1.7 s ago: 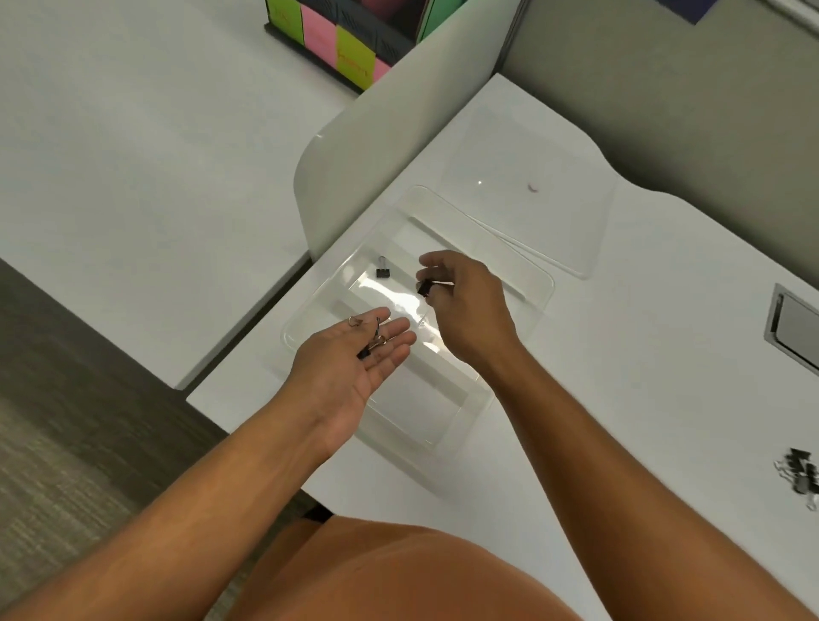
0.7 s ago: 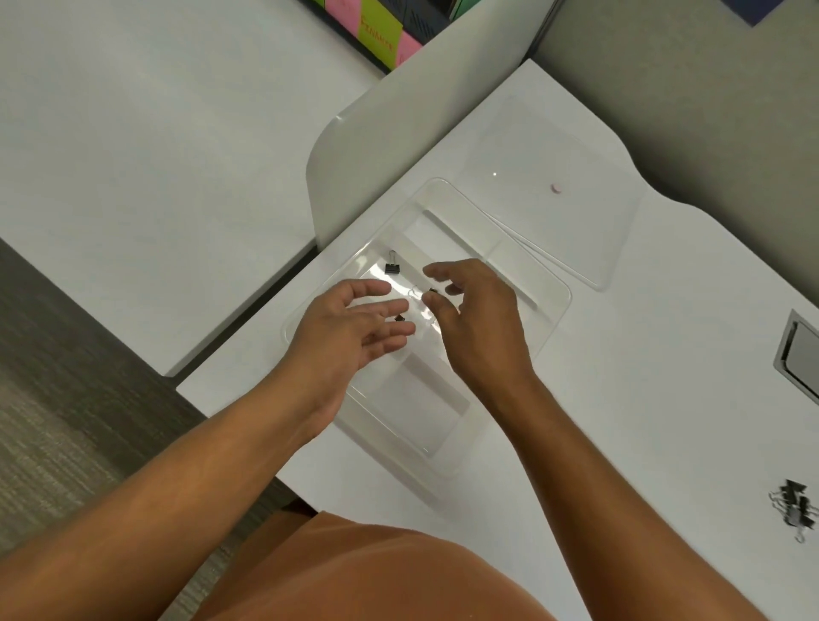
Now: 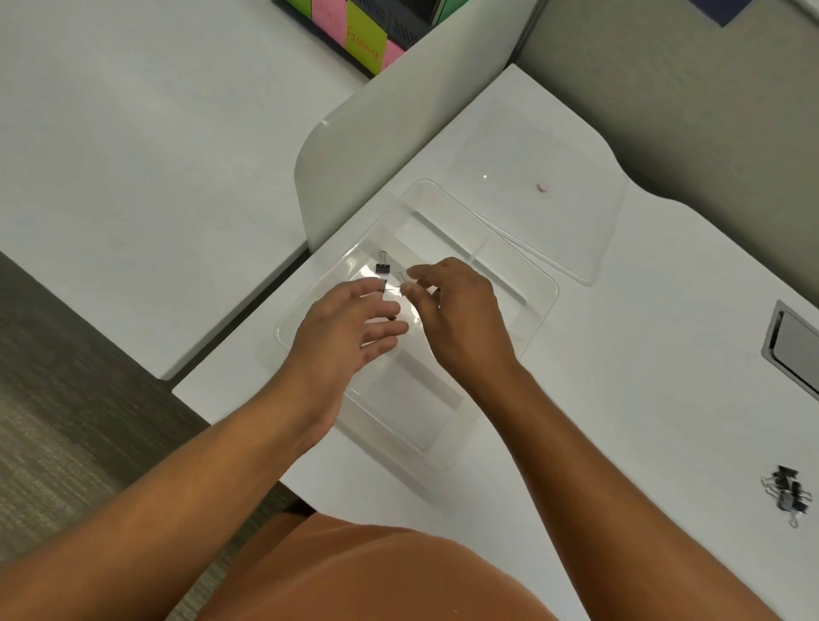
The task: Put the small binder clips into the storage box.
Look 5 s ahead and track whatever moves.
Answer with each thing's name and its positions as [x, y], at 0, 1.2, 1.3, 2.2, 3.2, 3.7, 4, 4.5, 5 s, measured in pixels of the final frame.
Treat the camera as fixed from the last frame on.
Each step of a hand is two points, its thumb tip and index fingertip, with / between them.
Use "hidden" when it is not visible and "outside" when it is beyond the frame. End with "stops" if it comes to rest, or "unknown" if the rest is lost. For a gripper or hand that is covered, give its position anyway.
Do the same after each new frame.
small black binder clip: hidden hidden hidden [727, 499] [719, 488] [633, 515] [553, 472] [473, 255] [418, 236]
small black binder clip: hidden hidden hidden [682, 467] [640, 482] [570, 454] [517, 433] [406, 350] [418, 310]
small black binder clip: hidden hidden hidden [797, 517] hidden hidden hidden [353, 394] [363, 329]
left hand: [374, 295]/[386, 283] outside outside [769, 511]/[768, 502] [756, 555]/[766, 554] [710, 550]/[712, 551] [608, 485]/[605, 503] [394, 364]/[399, 375] [399, 314]/[408, 325]
right hand: [409, 279]/[403, 277] outside outside [796, 534]/[801, 531] [779, 540]/[784, 513] [734, 560]/[711, 581] [621, 488]/[602, 533] [461, 271]/[449, 260] [417, 314]/[415, 292]

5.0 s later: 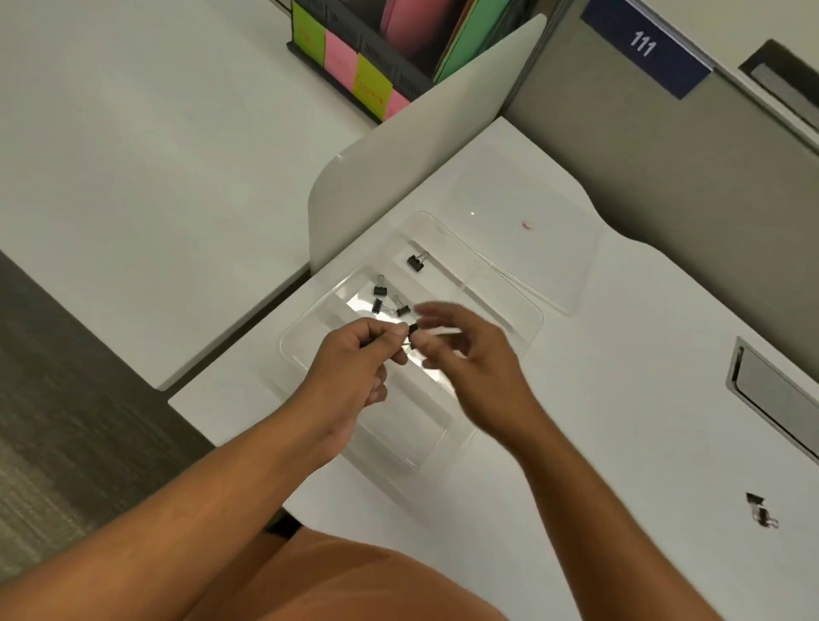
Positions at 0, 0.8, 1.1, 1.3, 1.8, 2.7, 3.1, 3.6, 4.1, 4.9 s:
small black binder clip: [411, 332] [439, 273] stops
small black binder clip: [367, 342] [390, 313] [413, 287] [436, 255] [433, 291] stops
small black binder clip: [755, 498] [755, 498] [755, 498] [755, 498] [755, 498] [755, 498] [736, 508] [712, 497] [673, 528] [427, 252]
small black binder clip: [763, 516] [763, 516] [763, 516] [763, 516] [763, 516] [763, 516] [768, 534] [786, 560] [759, 572] [490, 373]
left hand: [399, 331]/[407, 342] [377, 267]/[428, 292] [394, 254]/[446, 272] [400, 260]/[419, 282] [533, 398]/[535, 387] [732, 535]/[748, 512] [751, 510]/[751, 503] [743, 515]/[740, 508] [707, 534]/[693, 529] [444, 252]/[441, 249]
right hand: [417, 331]/[415, 311] [401, 310]/[388, 296] [416, 287]/[408, 283] [448, 255]/[442, 246] [575, 446]/[568, 425] [758, 555]/[781, 537] [763, 530]/[762, 529] [774, 565]/[799, 564] [743, 554]/[745, 550] [489, 373]/[484, 367]

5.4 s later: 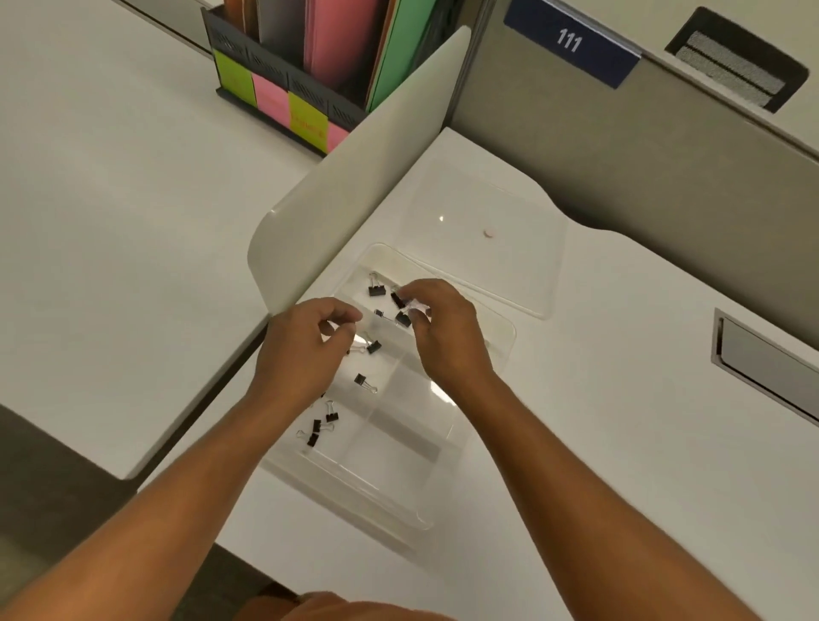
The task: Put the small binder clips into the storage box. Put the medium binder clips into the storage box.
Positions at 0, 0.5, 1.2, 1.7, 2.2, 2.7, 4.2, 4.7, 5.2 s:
medium black binder clip: outside outside outside outside outside outside [460, 344] [442, 322] [442, 322]
medium black binder clip: outside outside outside outside outside outside [475, 348] stops
left hand: [349, 322]/[361, 316] [502, 422]/[520, 421] outside outside outside outside [476, 349]/[466, 350] [544, 440]/[563, 427] outside
right hand: [418, 311]/[399, 295] [511, 461]/[501, 446] outside outside outside outside [521, 385]/[508, 366] [590, 498]/[585, 482] outside

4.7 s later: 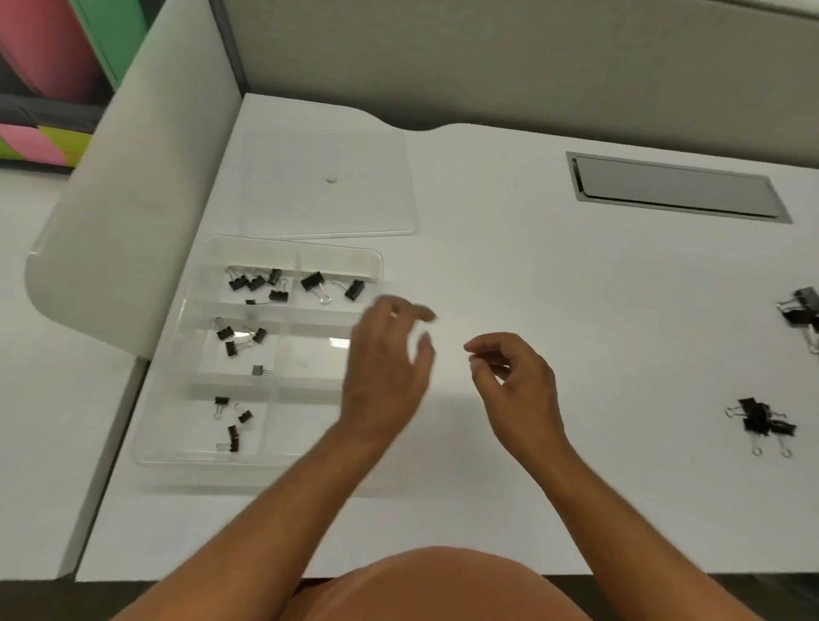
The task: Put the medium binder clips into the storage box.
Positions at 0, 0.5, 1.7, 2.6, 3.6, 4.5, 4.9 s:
medium black binder clip: [782, 428] [782, 428] [741, 414] [612, 444] [332, 303] stops
bunch of medium black binder clips: [755, 408] [755, 408] [712, 401] [580, 398] [360, 328] [328, 283] [328, 283]
left hand: [421, 336]/[430, 316] [625, 442]/[629, 428] [750, 423]/[735, 396] [651, 402]/[642, 400] [351, 333]/[362, 328] [338, 249]/[324, 266] [485, 299]/[482, 302]
right hand: [483, 363]/[469, 351] [682, 427]/[685, 405] [773, 421]/[764, 413] [641, 420]/[631, 421] [366, 343]/[365, 330] [469, 411]/[458, 403] [644, 403]/[639, 390]

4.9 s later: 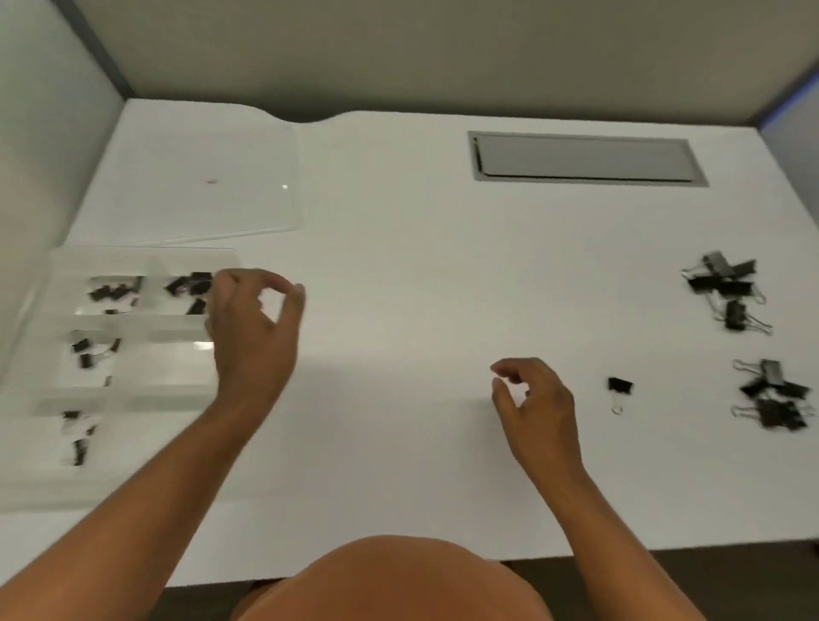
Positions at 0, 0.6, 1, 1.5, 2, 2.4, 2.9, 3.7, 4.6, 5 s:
medium black binder clip: [619, 385] [570, 384] [485, 370] [248, 342] [188, 275] [217, 276] stops
larger black binder clip: [769, 412] [769, 412] [769, 412] [769, 412] [769, 412] [769, 412] [769, 412] hidden [761, 401] [726, 391]
larger black binder clip: [792, 415] [792, 415] [792, 415] [792, 415] [792, 415] [792, 415] [792, 415] [792, 415] outside [762, 418]
larger black binder clip: [754, 387] [754, 387] [754, 387] [754, 387] [754, 387] [754, 387] [754, 387] [754, 387] [754, 387] [730, 389]
larger black binder clip: [792, 391] [792, 391] [792, 391] [792, 391] [792, 391] [792, 391] [792, 391] [792, 391] [792, 391] [767, 398]
left hand: [300, 290]/[294, 293] [544, 399]/[543, 394] [491, 354]/[502, 349] [223, 329]/[220, 339] [119, 360]/[111, 348] [199, 340]/[197, 329] [518, 367]/[529, 340] [783, 434]/[796, 398] [747, 381]/[765, 393] [748, 402]/[728, 380]
right hand: [500, 384]/[492, 371] [580, 391]/[567, 385] [496, 364]/[498, 347] [229, 350]/[216, 324] [170, 284]/[158, 267] [252, 310]/[236, 303] [545, 373]/[543, 350] [793, 437]/[790, 390] outside [759, 403]/[775, 388]

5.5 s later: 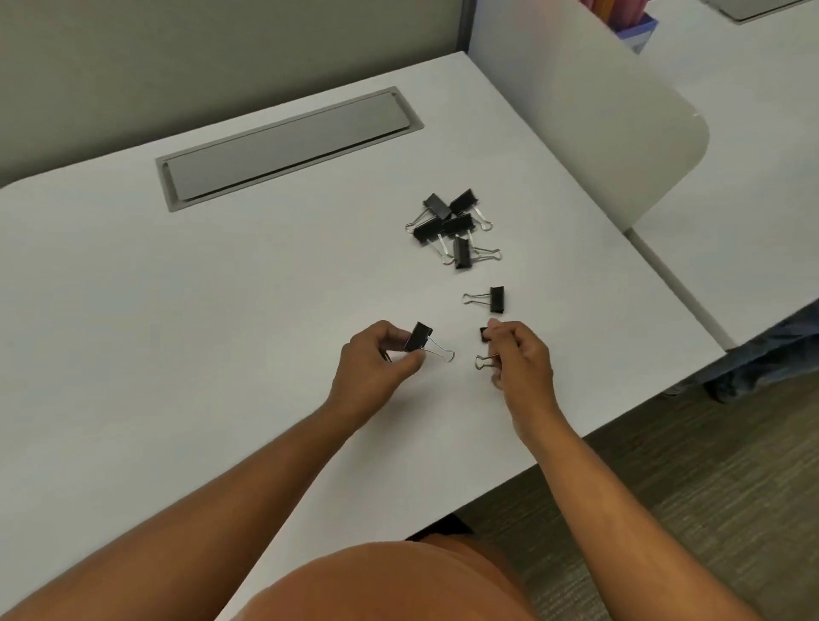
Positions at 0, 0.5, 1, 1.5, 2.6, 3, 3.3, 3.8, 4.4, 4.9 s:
larger black binder clip: [385, 353] [100, 519] outside outside hidden hidden outside hidden hidden hidden
larger black binder clip: [496, 362] [246, 451] outside outside outside outside outside hidden hidden hidden
larger black binder clip: [418, 337] [206, 427] outside outside outside outside outside hidden hidden hidden
larger black binder clip: [486, 334] [486, 334] [486, 334] [486, 334] [486, 334] [486, 334] [486, 334] [486, 334] [500, 330] [467, 348]
left hand: [422, 353]/[415, 346] [166, 449]/[189, 447] outside outside outside outside outside [298, 380]/[299, 350] [503, 356]/[512, 323] [470, 354]/[455, 341]
right hand: [493, 324]/[484, 339] [181, 435]/[191, 458] outside outside outside outside outside [323, 365]/[302, 349] [530, 301]/[516, 279] [487, 311]/[481, 290]

